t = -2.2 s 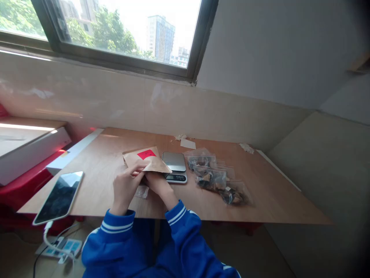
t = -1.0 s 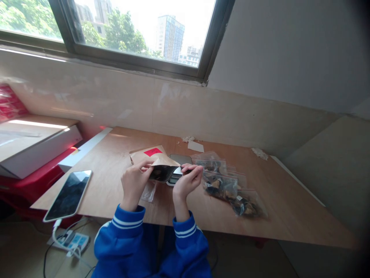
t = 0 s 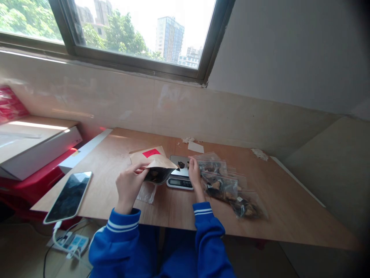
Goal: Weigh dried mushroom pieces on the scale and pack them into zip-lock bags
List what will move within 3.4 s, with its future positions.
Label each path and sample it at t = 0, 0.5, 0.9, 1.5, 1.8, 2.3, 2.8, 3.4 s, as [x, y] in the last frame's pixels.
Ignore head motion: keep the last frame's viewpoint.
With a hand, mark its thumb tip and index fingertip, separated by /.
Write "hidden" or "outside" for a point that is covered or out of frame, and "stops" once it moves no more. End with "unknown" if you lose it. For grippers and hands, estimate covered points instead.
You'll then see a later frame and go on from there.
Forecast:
brown paper pouch with red label: [153, 162] [153, 162] [151, 160] [149, 159] stops
left hand: [147, 168]/[148, 165] [150, 169]/[150, 166] [146, 170]/[147, 166] [147, 169]/[148, 164] [144, 168]/[145, 163] [143, 167]/[143, 163] stops
right hand: [191, 160]/[188, 158] [154, 180]/[149, 174] [142, 181]/[145, 174] [155, 175]/[151, 182] [182, 173]/[167, 181] [192, 156]/[185, 164] [196, 154]/[187, 162] [173, 153]/[172, 158]

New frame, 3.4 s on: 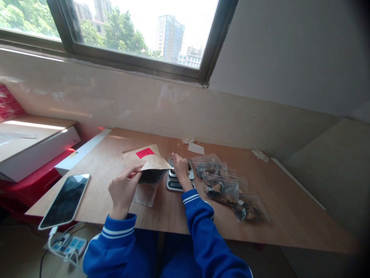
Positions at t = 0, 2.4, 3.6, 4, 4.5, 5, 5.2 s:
right hand: [174, 155]/[173, 160] [143, 170]/[138, 166] [159, 181]/[154, 178] [183, 173]/[181, 169] [186, 165]/[185, 162] [191, 171]/[192, 168] [192, 167]/[191, 165]

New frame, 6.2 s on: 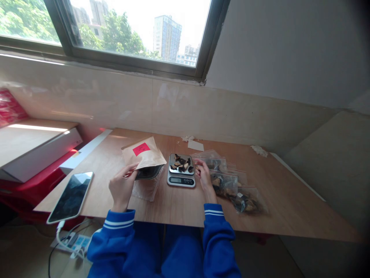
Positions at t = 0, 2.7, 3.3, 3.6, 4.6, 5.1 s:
left hand: [136, 169]/[137, 164] [143, 171]/[142, 166] [142, 170]/[142, 166] [138, 168]/[139, 165] [130, 161]/[129, 157] [131, 163]/[131, 157]
right hand: [197, 166]/[195, 161] [147, 172]/[142, 160] [153, 172]/[145, 172] [152, 176]/[147, 176] [190, 170]/[185, 167] [190, 170]/[186, 166]

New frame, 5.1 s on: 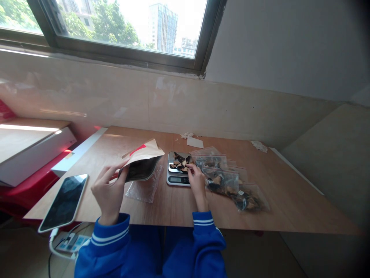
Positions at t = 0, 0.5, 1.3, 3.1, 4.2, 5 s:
left hand: [127, 166]/[126, 160] [128, 166]/[127, 160] [128, 166]/[127, 161] [146, 170]/[145, 165] [139, 166]/[138, 161] [143, 167]/[142, 162]
right hand: [190, 169]/[186, 165] [190, 160]/[190, 155] [187, 171]/[183, 168] [135, 170]/[131, 164] [195, 166]/[196, 166] [158, 178]/[150, 174]

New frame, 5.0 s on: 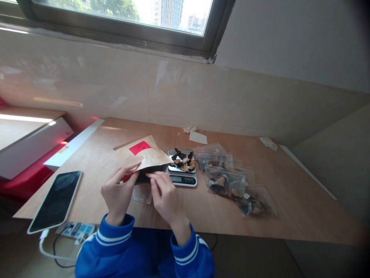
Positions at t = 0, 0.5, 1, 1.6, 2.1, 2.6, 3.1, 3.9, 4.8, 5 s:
brown paper pouch with red label: [143, 156] [143, 157] [144, 158] [146, 148] [142, 137] stops
clear zip-lock bag: [142, 194] [142, 194] [142, 194] [142, 194] [142, 194] [142, 182] [152, 191] [129, 196] [145, 191] [146, 191]
left hand: [138, 169]/[138, 163] [139, 175]/[139, 169] [139, 174]/[139, 168] [137, 139]/[140, 133] [119, 130]/[107, 122] [155, 185]/[150, 187] [156, 187]/[154, 195] [134, 174]/[138, 179] [147, 172]/[151, 180] [148, 172]/[152, 181]

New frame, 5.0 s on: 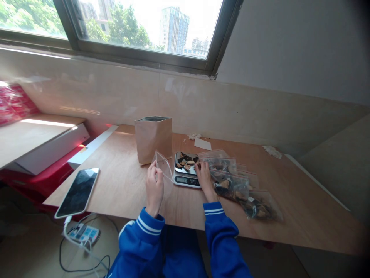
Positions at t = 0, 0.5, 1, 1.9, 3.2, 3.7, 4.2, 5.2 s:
bunch of dried mushroom pieces: [187, 161] [187, 161] [187, 161] [187, 161] [189, 152] [166, 160] [165, 178] [164, 175]
left hand: [159, 169]/[162, 177] [159, 169]/[163, 176] [164, 170]/[167, 171] [159, 170]/[162, 164] [156, 170]/[158, 163] [158, 171]/[158, 163] [158, 171]/[160, 165] [156, 171]/[160, 169]
right hand: [197, 164]/[196, 165] [199, 161]/[199, 164] [167, 156]/[169, 161] [170, 153]/[167, 158] [186, 149]/[186, 152] [163, 157]/[163, 164] [163, 144]/[159, 155] [185, 157]/[182, 155]

